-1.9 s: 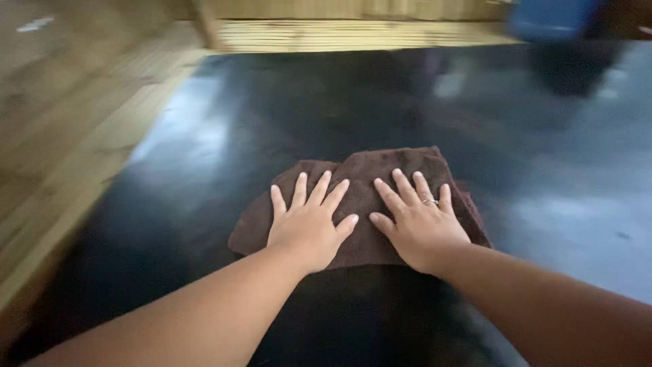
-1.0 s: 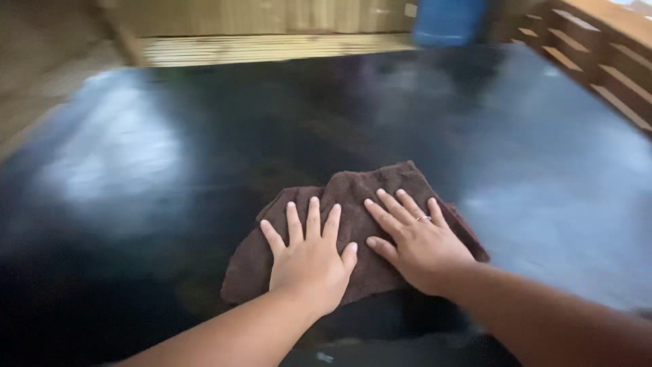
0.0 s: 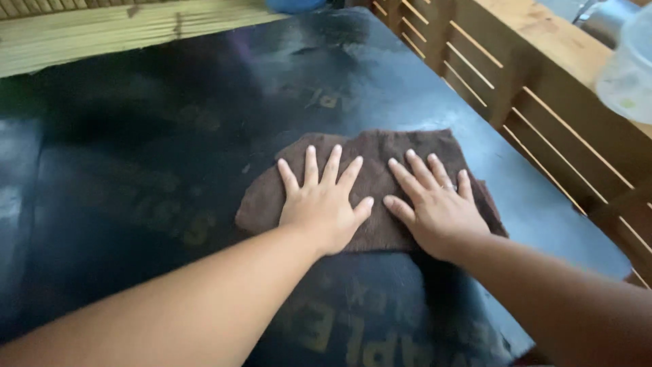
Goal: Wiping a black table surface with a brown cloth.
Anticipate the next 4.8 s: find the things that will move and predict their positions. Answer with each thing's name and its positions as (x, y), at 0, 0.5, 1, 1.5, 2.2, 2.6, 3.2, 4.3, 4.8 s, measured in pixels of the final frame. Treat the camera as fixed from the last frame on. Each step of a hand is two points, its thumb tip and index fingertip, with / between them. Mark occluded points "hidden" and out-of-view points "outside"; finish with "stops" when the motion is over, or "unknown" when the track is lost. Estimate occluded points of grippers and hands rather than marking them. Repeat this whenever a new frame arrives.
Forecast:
brown cloth: (374, 191) (332, 164) (231, 200) (204, 184) (363, 220) (377, 255) (383, 217) (365, 225) (316, 263)
left hand: (370, 203)/(356, 157) (328, 177)/(314, 140) (227, 219)/(200, 184) (190, 204)/(161, 177) (358, 238)/(343, 194) (372, 277)/(352, 227) (383, 232)/(362, 187) (364, 245)/(344, 200) (319, 283)/(295, 234)
right hand: (388, 203)/(393, 160) (342, 172)/(345, 134) (245, 208)/(240, 166) (212, 190)/(207, 151) (378, 230)/(387, 184) (393, 262)/(395, 211) (400, 214)/(404, 174) (379, 221)/(385, 179) (335, 255)/(336, 209)

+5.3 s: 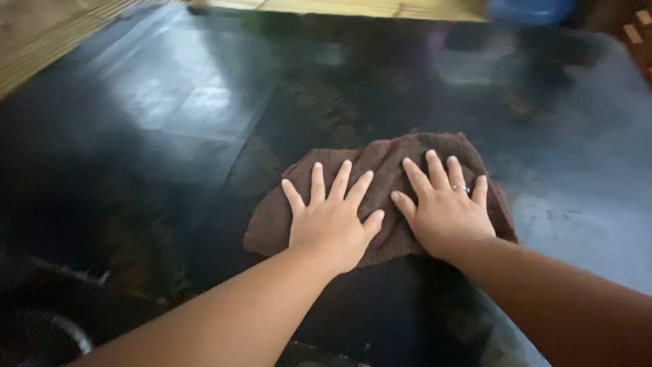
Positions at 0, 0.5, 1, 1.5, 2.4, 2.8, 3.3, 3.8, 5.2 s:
brown cloth: (381, 199) (302, 198) (271, 164) (261, 167) (254, 183) (279, 141) (293, 123) (290, 181) (270, 182)
left hand: (379, 215)/(368, 170) (296, 214)/(279, 172) (266, 175)/(250, 143) (254, 174)/(238, 143) (247, 194)/(233, 157) (273, 149)/(261, 116) (288, 129)/(277, 100) (282, 179)/(279, 147) (265, 181)/(261, 144)
right hand: (396, 199)/(410, 156) (314, 196)/(321, 156) (281, 160)/(289, 125) (276, 169)/(282, 135) (264, 184)/(273, 147) (289, 143)/(303, 112) (305, 126)/(315, 100) (306, 197)/(317, 148) (281, 197)/(281, 156)

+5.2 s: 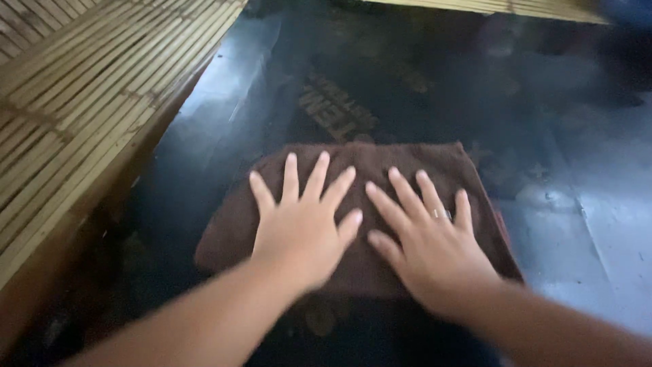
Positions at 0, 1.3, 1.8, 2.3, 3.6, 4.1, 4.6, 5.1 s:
brown cloth: (361, 218) (351, 193) (352, 188) (349, 231) (360, 191) (333, 188) (321, 178) (291, 175)
left hand: (357, 219)/(350, 168) (347, 195)/(338, 150) (349, 190)/(341, 146) (348, 236)/(339, 181) (366, 177)/(362, 150) (250, 158)/(260, 125) (373, 209)/(366, 154) (336, 202)/(329, 149)
right hand: (375, 240)/(374, 184) (361, 209)/(361, 163) (357, 208)/(357, 160) (356, 249)/(354, 192) (396, 209)/(396, 170) (325, 216)/(323, 170) (335, 167)/(332, 127) (359, 170)/(359, 131)

